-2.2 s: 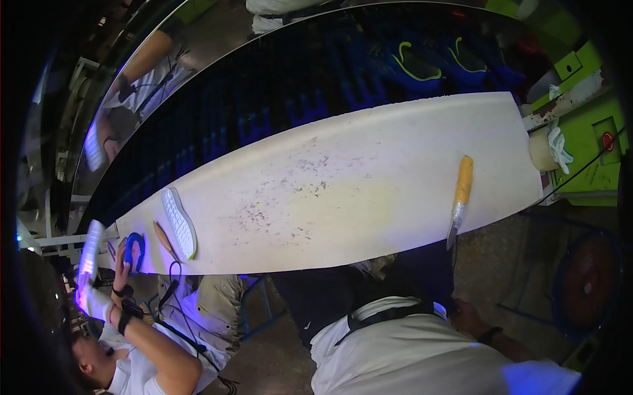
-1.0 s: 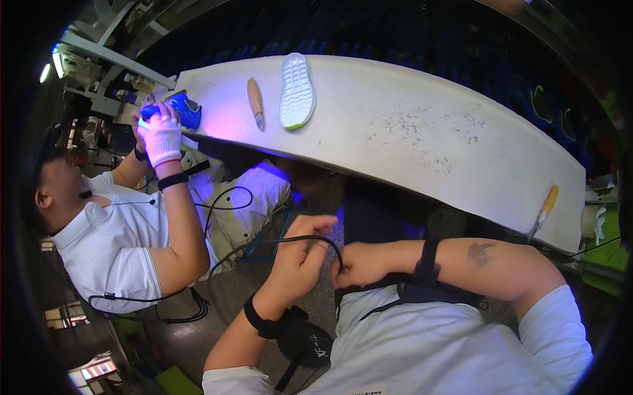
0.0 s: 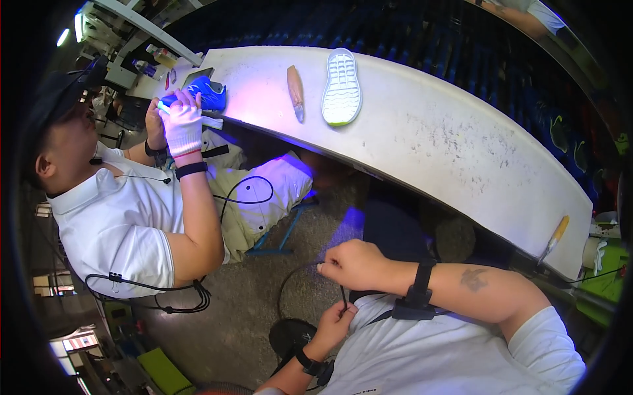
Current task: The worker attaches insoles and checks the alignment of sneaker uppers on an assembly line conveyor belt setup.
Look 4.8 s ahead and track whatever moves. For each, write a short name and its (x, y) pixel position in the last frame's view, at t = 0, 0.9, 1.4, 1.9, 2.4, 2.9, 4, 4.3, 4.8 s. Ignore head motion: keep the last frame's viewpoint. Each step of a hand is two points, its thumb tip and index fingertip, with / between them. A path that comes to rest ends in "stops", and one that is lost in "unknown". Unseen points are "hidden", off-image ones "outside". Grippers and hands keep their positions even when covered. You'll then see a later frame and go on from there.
blue sneaker upper: (557, 134) (557, 134) (557, 134) (524, 111) (494, 171) (482, 177) stops
yellow-handled knife: (554, 239) (554, 239) (554, 239) (554, 239) (554, 239) (553, 237) (561, 225) stops
right hand: (321, 269)/(333, 267) (370, 267)/(374, 257) (558, 159)/(558, 152) (523, 122)/(533, 120) (505, 180)/(506, 154) (538, 233)/(553, 218) (438, 340)/(439, 335) (447, 334)/(449, 333) (451, 334)/(456, 329)

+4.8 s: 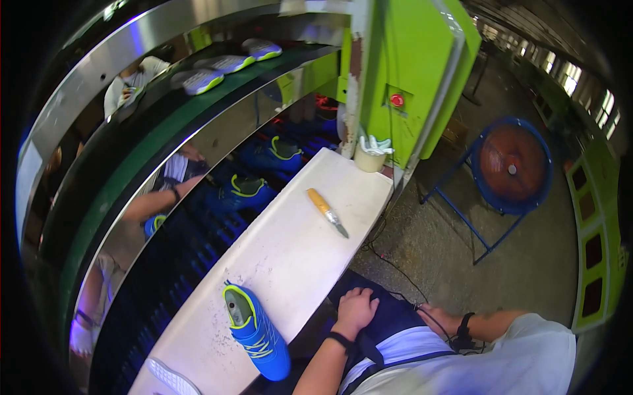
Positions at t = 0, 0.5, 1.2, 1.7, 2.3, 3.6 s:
left hand: (374, 299)/(369, 291) (401, 294)/(387, 293) (389, 292)/(378, 293) (397, 303)/(376, 298) (427, 320)/(427, 310) (344, 351)/(335, 335)
right hand: (420, 316)/(417, 311) (427, 313)/(426, 310) (307, 313)/(302, 307) (443, 315)/(439, 305) (444, 316)/(444, 310) (375, 191)/(370, 181)

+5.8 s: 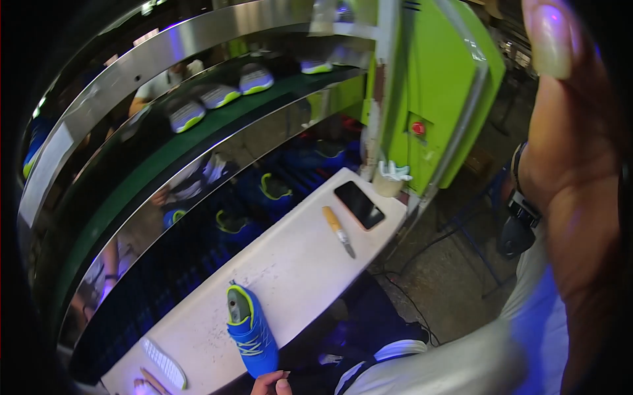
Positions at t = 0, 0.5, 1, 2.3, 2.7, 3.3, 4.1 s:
blue sneaker upper: (251, 331) (257, 328) (261, 323) (267, 318) (262, 308) (293, 321) (298, 349)
white and lime sole: (184, 114) (184, 114) (184, 114) (173, 127) (321, 276) (315, 341) (333, 377)
left hand: (281, 376)/(279, 371) (277, 367)/(271, 362) (262, 345)/(241, 332) (302, 349)/(270, 336) (291, 336)/(268, 324) (308, 332)/(283, 318) (336, 388)/(308, 390)

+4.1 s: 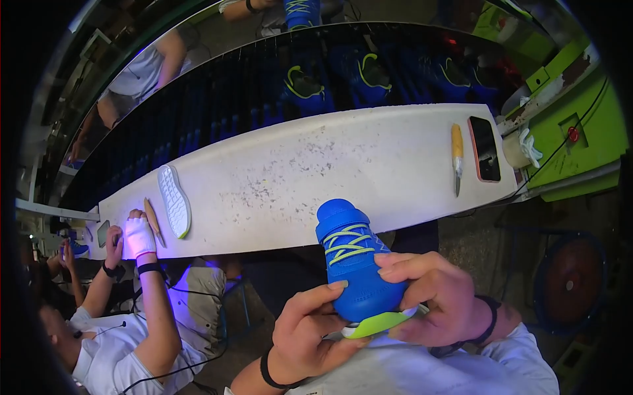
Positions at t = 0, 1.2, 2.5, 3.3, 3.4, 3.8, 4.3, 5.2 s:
blue sneaker upper: (356, 263) (386, 235) (324, 273) (321, 255) (324, 254) (306, 253) (306, 234) (282, 213)
white and lime sole: (381, 322) (413, 277) (333, 333) (332, 296) (333, 306) (313, 297) (320, 258) (351, 172)
left hand: (369, 333)/(340, 322) (396, 284)/(372, 272) (346, 359)/(297, 315) (337, 319)/(307, 281) (338, 319)/(310, 281) (304, 313)/(282, 280) (282, 289)/(278, 253) (299, 244)/(265, 196)
right hand: (385, 336)/(402, 304) (460, 235)/(415, 241) (347, 330)/(361, 304) (343, 296)/(354, 267) (346, 299)/(359, 276) (325, 288)/(338, 261) (361, 221)/(355, 185) (345, 170)/(318, 133)

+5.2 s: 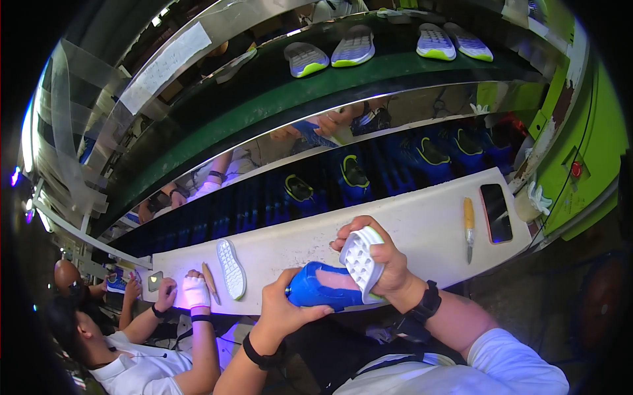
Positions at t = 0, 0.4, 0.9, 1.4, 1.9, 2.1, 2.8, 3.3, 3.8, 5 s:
blue sneaker upper: (321, 286) (338, 301) (379, 259) (383, 266) (330, 291) (321, 298) outside outside outside hidden
white and lime sole: (362, 263) (353, 290) (393, 244) (395, 246) (333, 310) (324, 318) outside outside outside hidden
blue sneaker upper: (353, 175) (353, 175) (353, 175) (353, 175) (353, 175) (353, 175) (353, 175) (328, 182) (310, 207) (317, 287)
white and lime sole: (353, 47) (353, 47) (353, 47) (353, 47) (353, 47) (353, 47) (353, 47) (353, 47) (353, 47) (436, 277)
left hand: (332, 309)/(309, 273) (362, 318)/(333, 284) (385, 286)/(359, 248) (390, 292)/(363, 256) (323, 331)/(307, 286) (319, 332)/(300, 297) (346, 318)/(342, 308) (323, 292)/(313, 286) (314, 295)/(285, 279) (330, 317)/(313, 285)
right hand: (361, 259)/(344, 232) (365, 302)/(327, 250) (391, 239)/(362, 217) (395, 249)/(366, 228) (363, 312)/(355, 271) (357, 316)/(342, 278) outside (326, 190)/(331, 171) (334, 210)/(329, 195) (441, 289)/(444, 279)

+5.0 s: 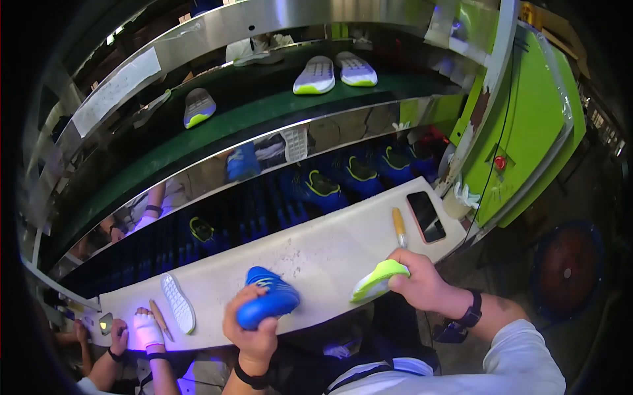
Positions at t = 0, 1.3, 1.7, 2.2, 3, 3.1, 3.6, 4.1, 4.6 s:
blue sneaker upper: (267, 298) (334, 326) (337, 329) (347, 316) (376, 291) (377, 291) (370, 286) (294, 340) (304, 344)
white and lime sole: (379, 280) (351, 348) (351, 351) (358, 338) (380, 301) (383, 300) (381, 295) (304, 353) (317, 357)
left hand: (285, 328)/(262, 301) (356, 367)/(330, 366) (356, 371)/(330, 371) (379, 352)/(351, 356) (382, 319)/(355, 314) (383, 317)/(358, 312) (387, 308)/(365, 299) (308, 376)/(274, 354) (328, 393)/(287, 368)
right hand: (385, 284)/(387, 276) (357, 367)/(370, 337) (358, 371)/(373, 342) (370, 330)/(352, 321) (401, 302)/(393, 275) (400, 310)/(394, 274) (393, 286)/(396, 260) (329, 374)/(302, 332) (325, 374)/(332, 351)

